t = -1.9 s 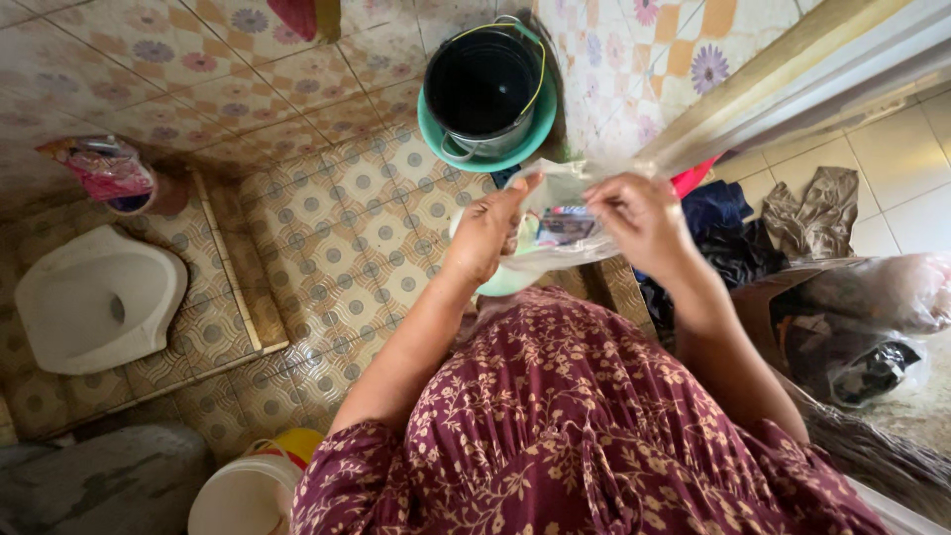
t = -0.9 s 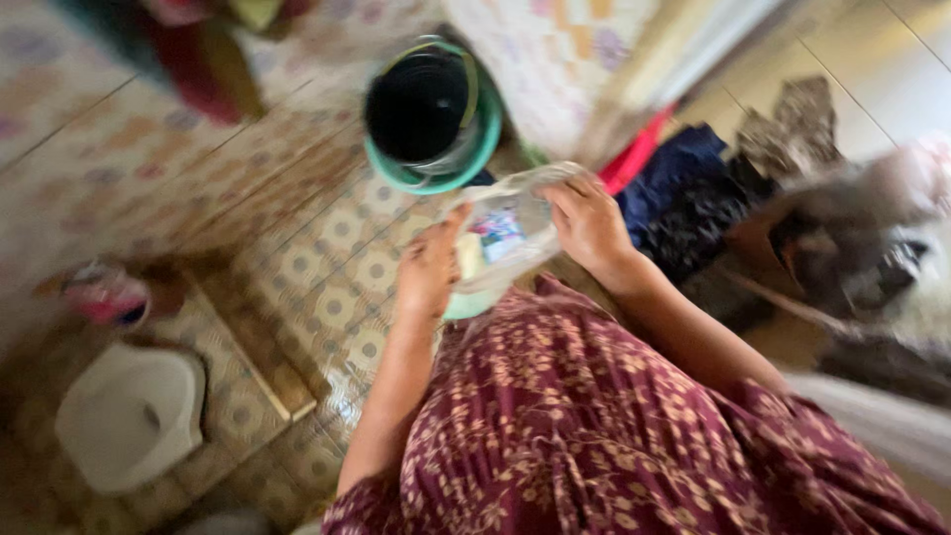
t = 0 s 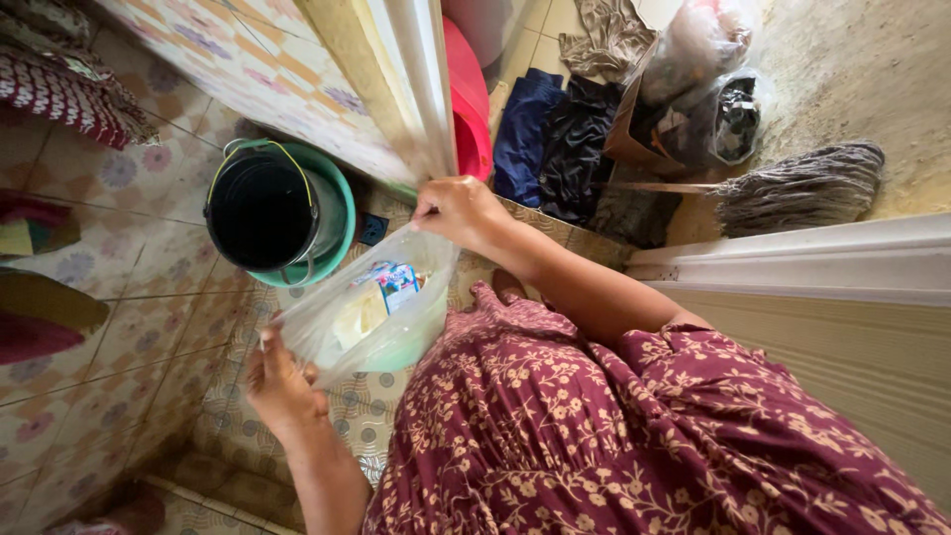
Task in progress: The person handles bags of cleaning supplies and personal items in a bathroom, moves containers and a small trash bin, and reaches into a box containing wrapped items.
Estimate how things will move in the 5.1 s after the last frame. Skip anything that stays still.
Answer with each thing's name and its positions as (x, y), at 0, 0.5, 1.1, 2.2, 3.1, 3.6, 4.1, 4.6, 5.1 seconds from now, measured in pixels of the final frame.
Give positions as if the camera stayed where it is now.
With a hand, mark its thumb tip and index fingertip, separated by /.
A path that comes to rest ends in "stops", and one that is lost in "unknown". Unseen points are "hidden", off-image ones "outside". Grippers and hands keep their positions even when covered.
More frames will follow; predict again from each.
clear plastic bag holding a green container and packets: (374, 306) (360, 309) (349, 333) (265, 366) (214, 258) (225, 253) (260, 198) (334, 182) (354, 146)
left hand: (265, 328)/(281, 327) (256, 337)/(281, 327) (246, 350)/(277, 334) (200, 347)/(221, 323) (196, 259)/(217, 257) (223, 267)/(241, 265) (241, 212)/(236, 217) (302, 224)/(286, 213) (392, 190)/(380, 176)
right hand: (418, 222)/(420, 215) (411, 209)/(413, 205) (397, 210)/(392, 192) (347, 228)/(343, 226) (271, 191)/(270, 190) (281, 207)/(274, 208) (399, 256)/(399, 251) (555, 271)/(554, 265) (658, 252)/(655, 247)

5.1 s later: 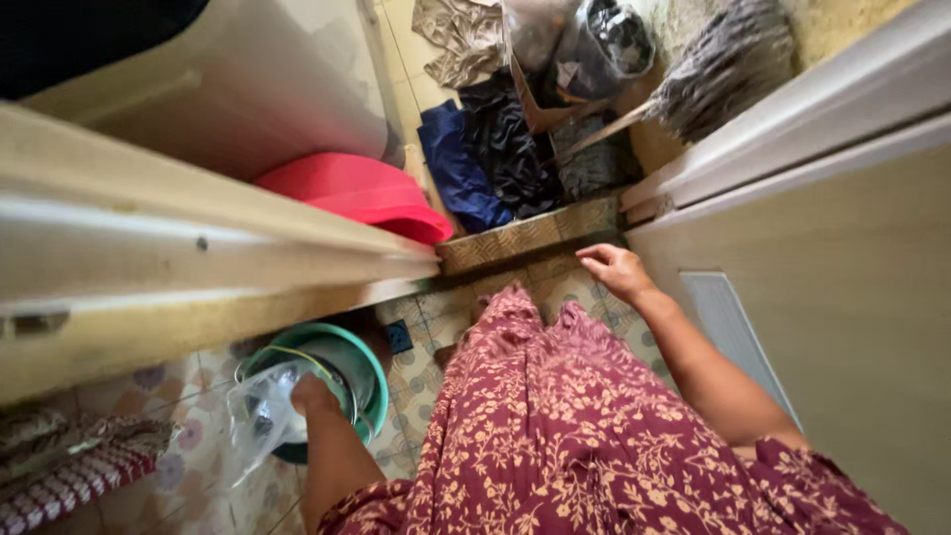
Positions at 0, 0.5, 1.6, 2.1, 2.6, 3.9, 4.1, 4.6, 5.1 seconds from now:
clear plastic bag holding a green container and packets: (267, 412) (314, 382) hidden hidden hidden hidden hidden hidden hidden
stuffed white plastic bag with red marks: (535, 22) (535, 22) (535, 22) (535, 22) (535, 22) (535, 22) (535, 22) (535, 22) outside
left hand: (341, 386)/(325, 380) (468, 219)/(469, 224) outside/(518, 11) outside outside outside outside outside outside
right hand: (583, 262)/(580, 255) (594, 189)/(589, 188) (618, 17)/(626, 24) outside outside (587, 21)/(589, 22) (586, 36)/(588, 39) (588, 50)/(582, 57) outside

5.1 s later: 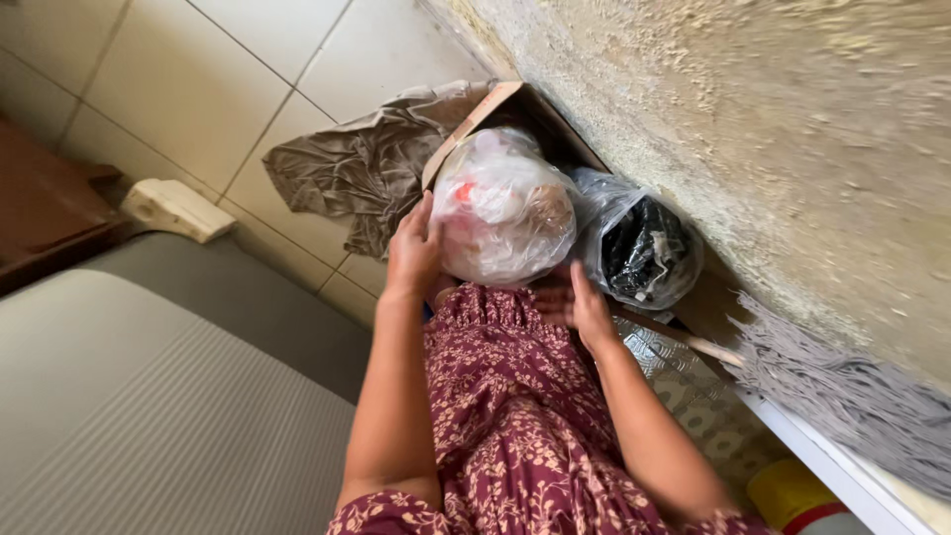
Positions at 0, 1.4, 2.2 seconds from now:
stuffed white plastic bag with red marks: (502, 211) (484, 221) (478, 227)
left hand: (442, 218)/(428, 192) (407, 262)/(408, 261) (406, 251)/(390, 235)
right hand: (582, 267)/(562, 270) (553, 268)/(551, 260) (552, 297)/(542, 292)

